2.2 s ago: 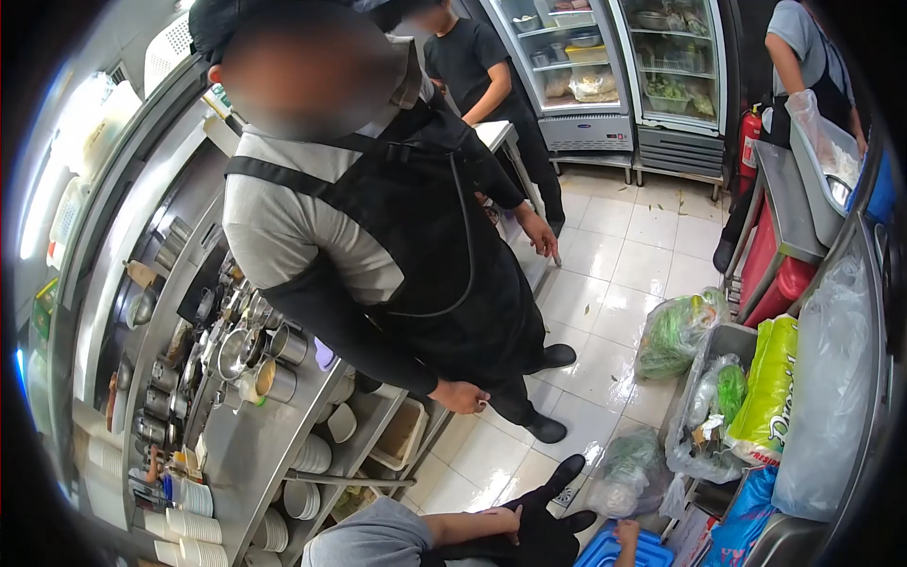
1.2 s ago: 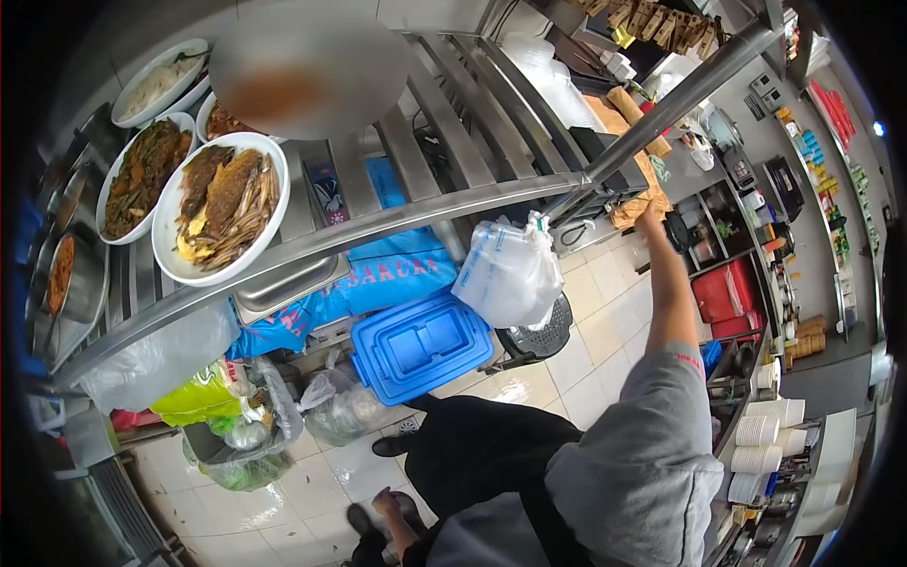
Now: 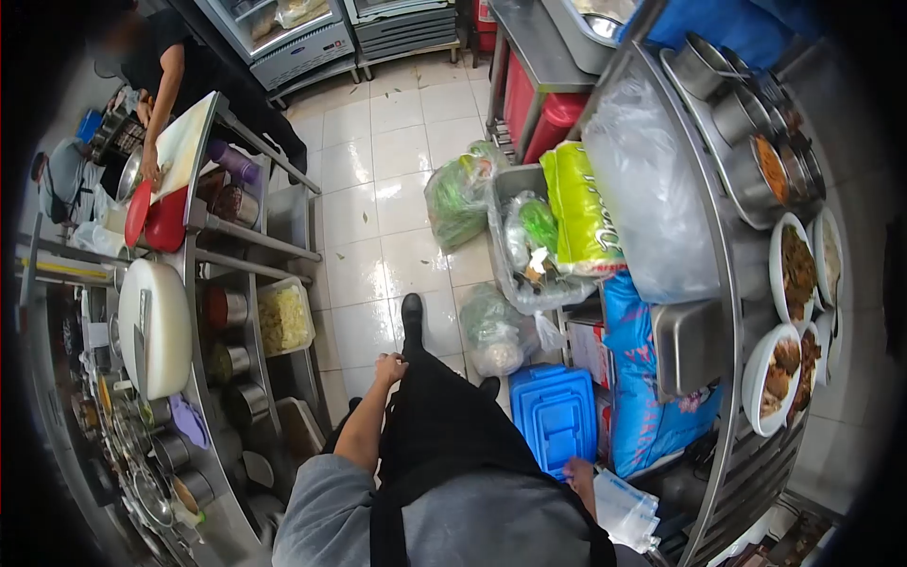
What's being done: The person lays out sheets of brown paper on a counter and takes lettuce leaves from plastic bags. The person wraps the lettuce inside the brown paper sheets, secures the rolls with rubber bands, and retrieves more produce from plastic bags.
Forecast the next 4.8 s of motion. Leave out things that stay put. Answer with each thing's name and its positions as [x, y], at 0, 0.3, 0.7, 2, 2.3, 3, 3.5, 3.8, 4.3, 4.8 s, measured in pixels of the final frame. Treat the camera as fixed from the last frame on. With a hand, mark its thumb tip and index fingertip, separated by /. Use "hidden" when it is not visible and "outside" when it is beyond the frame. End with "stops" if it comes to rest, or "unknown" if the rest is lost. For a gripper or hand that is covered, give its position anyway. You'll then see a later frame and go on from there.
large clear plastic bag of vegetables: [461, 198] [461, 198] [461, 198] [455, 179] [445, 176] [442, 178] [442, 170] [442, 172] [454, 158] [456, 147]
left hand: [408, 367]/[402, 359] [363, 317]/[358, 311] [369, 242]/[368, 241] [419, 146]/[422, 152] [436, 158]/[437, 163] [444, 140]/[447, 145] [441, 141]/[448, 146] [447, 144]/[453, 151] [445, 140]/[452, 150] [445, 144]/[448, 144]
right hand: [573, 458]/[567, 460] [518, 359]/[515, 360] [466, 256]/[472, 262] [465, 155]/[468, 158] [424, 158]/[426, 162] [456, 170]/[469, 173] [461, 165]/[460, 166] [463, 167]/[462, 172] [465, 157]/[465, 165] [479, 129]/[480, 132]

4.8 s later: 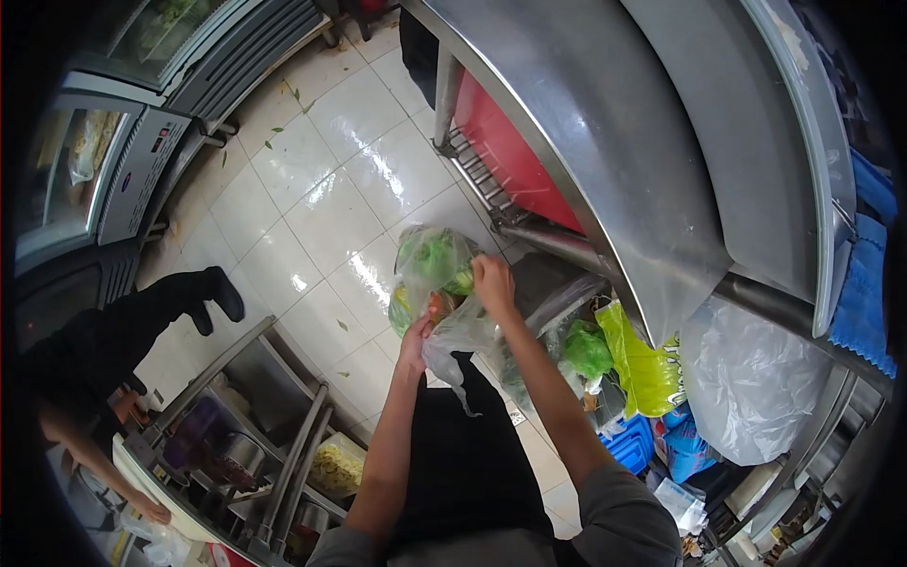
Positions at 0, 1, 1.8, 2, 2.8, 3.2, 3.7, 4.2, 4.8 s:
large clear plastic bag of vegetables: [439, 283] [446, 281] [529, 400] stops
green plastic bag of lettuce: [456, 281] [471, 282] [577, 522] outside outside outside outside outside outside
pale green cloth: hidden hidden hidden hidden hidden [702, 537] [702, 537] [702, 537] [716, 521]
left hand: [431, 315]/[435, 309] [464, 316]/[457, 303] [422, 357]/[423, 348] [452, 416]/[460, 405] outside outside outside outside [719, 527]/[722, 525]
right hand: [473, 266]/[474, 261] [498, 287]/[500, 291] [567, 536]/[564, 536] outside outside outside outside outside outside

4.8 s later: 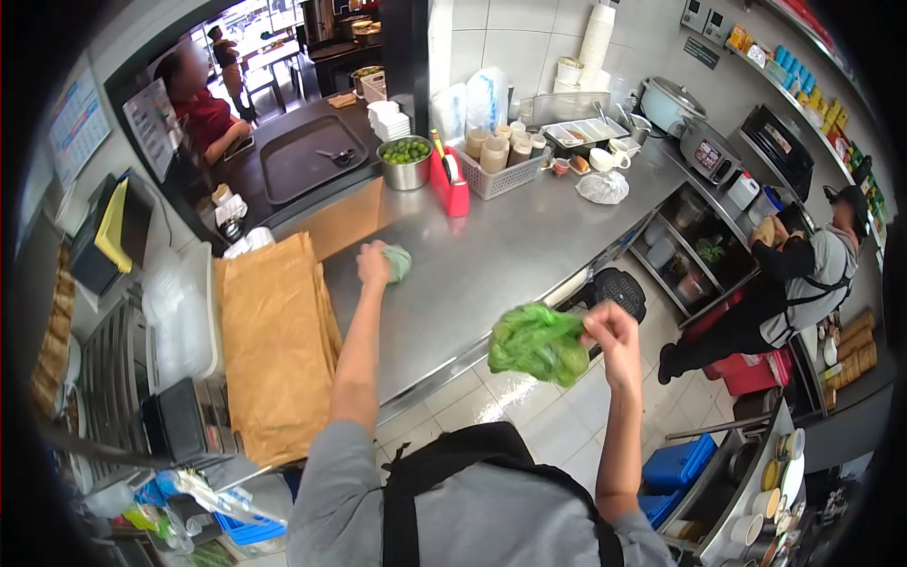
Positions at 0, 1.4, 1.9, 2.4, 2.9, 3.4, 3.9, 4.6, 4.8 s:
green plastic bag of lettuce: [539, 344] [448, 228] [424, 239] [425, 243] [429, 246] [452, 264] [482, 259] [457, 286] [456, 284]
pale green cloth: [394, 262] [564, 211] stops
left hand: [385, 256]/[386, 246] [430, 252]/[421, 249] [385, 233]/[383, 233] [403, 252]/[401, 248] [415, 242]/[413, 235] [446, 268]/[451, 256] [486, 264]/[492, 257] [420, 279]/[419, 270] [432, 280]/[430, 273]
right hand: [586, 320]/[590, 324] [510, 191]/[501, 185] [432, 228]/[432, 224] [423, 222]/[419, 220] [432, 237]/[430, 234] [450, 259]/[444, 254] [455, 268]/[455, 264] [457, 271]/[456, 263] [447, 255]/[444, 255]

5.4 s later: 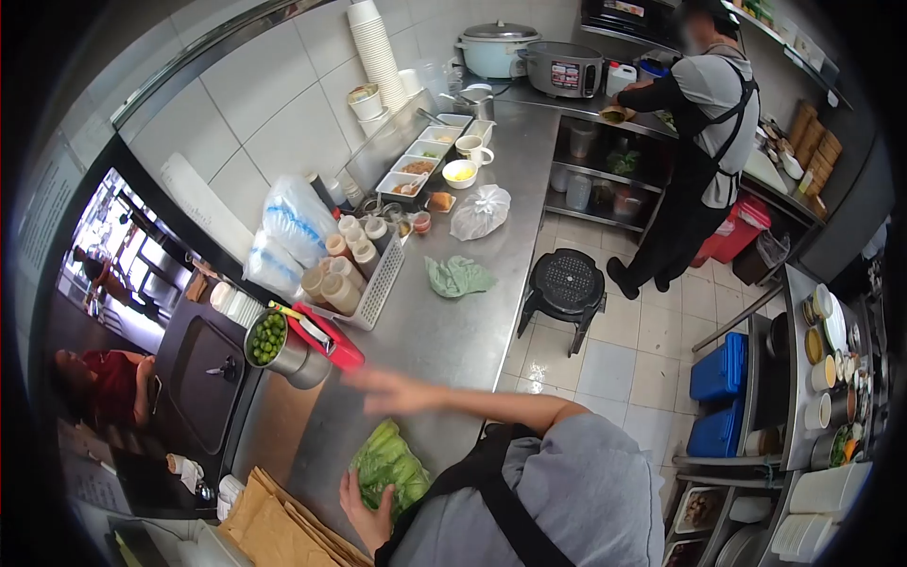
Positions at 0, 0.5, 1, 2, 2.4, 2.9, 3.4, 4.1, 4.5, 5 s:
green plastic bag of lettuce: [390, 469] [362, 462] [283, 420] [269, 424] stops
brown paper sheet: [614, 113] [614, 113] [614, 113] [614, 113] [502, 230] [504, 263] [343, 460] [327, 509] [361, 519] [358, 497]
left hand: [379, 486]/[364, 478] [318, 457]/[319, 458] [251, 415]/[243, 407] [496, 288]/[481, 259] [501, 281]/[470, 259] [502, 359]/[488, 333] [357, 450]/[349, 444] [338, 508]/[324, 513] [356, 522]/[353, 524] [405, 500]/[398, 501]
right hand: [370, 411]/[347, 380] [637, 154]/[627, 160] [660, 171]/[648, 173] [667, 237]/[653, 247] [528, 264]/[524, 269] [506, 308]/[511, 282] [402, 459]/[382, 450] [438, 482]/[432, 484] [414, 378]/[411, 372] [405, 445]/[364, 431]

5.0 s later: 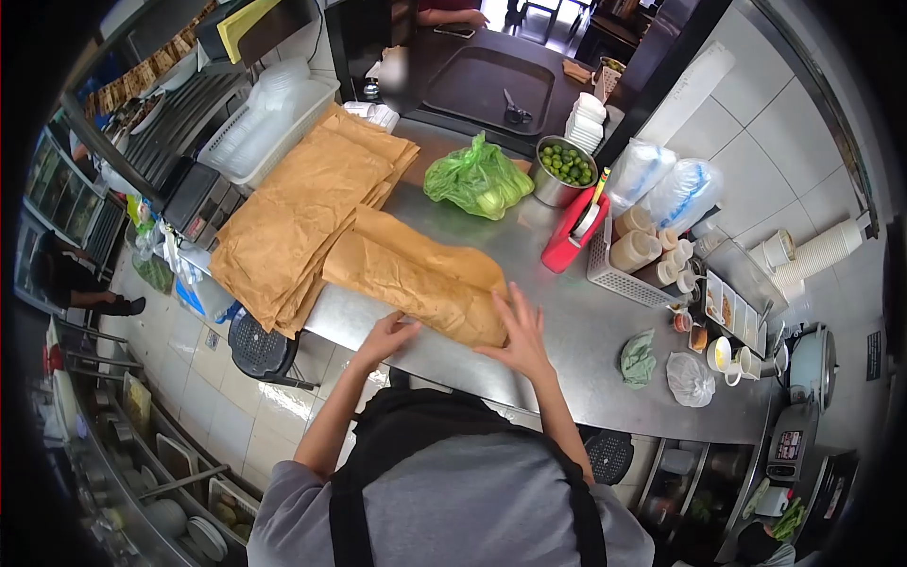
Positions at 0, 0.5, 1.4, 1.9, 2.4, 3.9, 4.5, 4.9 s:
brown paper sheet: [418, 276] [438, 258] [454, 244] [466, 249] [461, 241] stops
bunch of lettuce leaves: hidden hidden [427, 283] [432, 283] [423, 288] [422, 303] [434, 276] [459, 272]
left hand: [417, 329]/[410, 316] [428, 312]/[437, 282] [429, 357]/[442, 337] [426, 277]/[436, 255] [473, 270]/[499, 252] [392, 289]/[418, 274] [418, 313]/[438, 289] [432, 295]/[439, 282]
right hand: [490, 335]/[506, 291] [511, 257]/[509, 250] [538, 234]/[555, 211] [501, 309]/[509, 287] [501, 272]/[504, 250] [431, 351]/[434, 349] [466, 308]/[466, 305] [446, 323]/[457, 288]

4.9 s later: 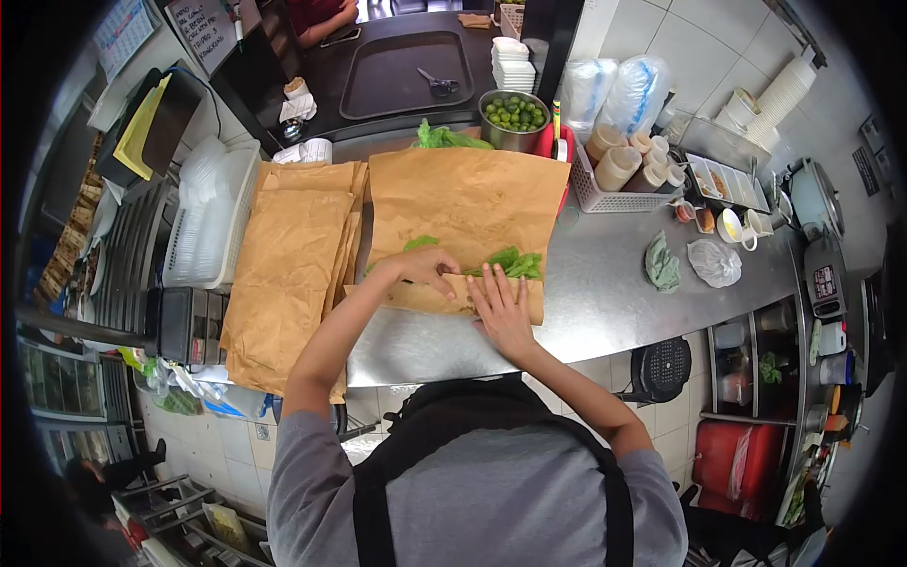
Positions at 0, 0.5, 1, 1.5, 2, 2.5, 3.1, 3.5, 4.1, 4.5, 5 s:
brown paper sheet: [456, 238] [466, 240] [466, 235] [469, 231] [472, 253] [469, 256] [479, 262] [472, 261] [474, 281] [483, 306] [480, 309]
left hand: [454, 300]/[453, 283] [456, 328]/[460, 298] [442, 318]/[451, 280] [451, 292]/[446, 273] [456, 312]/[446, 294] [448, 327]/[459, 290] [455, 294]/[455, 269] [482, 304]/[489, 268] [483, 304]/[492, 275] [492, 325]/[493, 288] [497, 320]/[489, 287]
right hand: [479, 318]/[474, 282] [492, 326]/[486, 294] [491, 322]/[492, 291] [490, 293]/[500, 271] [495, 304]/[510, 290] [496, 324]/[506, 293] [507, 311]/[504, 274] [493, 245]/[490, 217] [504, 269]/[503, 269] [564, 238]/[566, 232] [595, 206]/[589, 191]

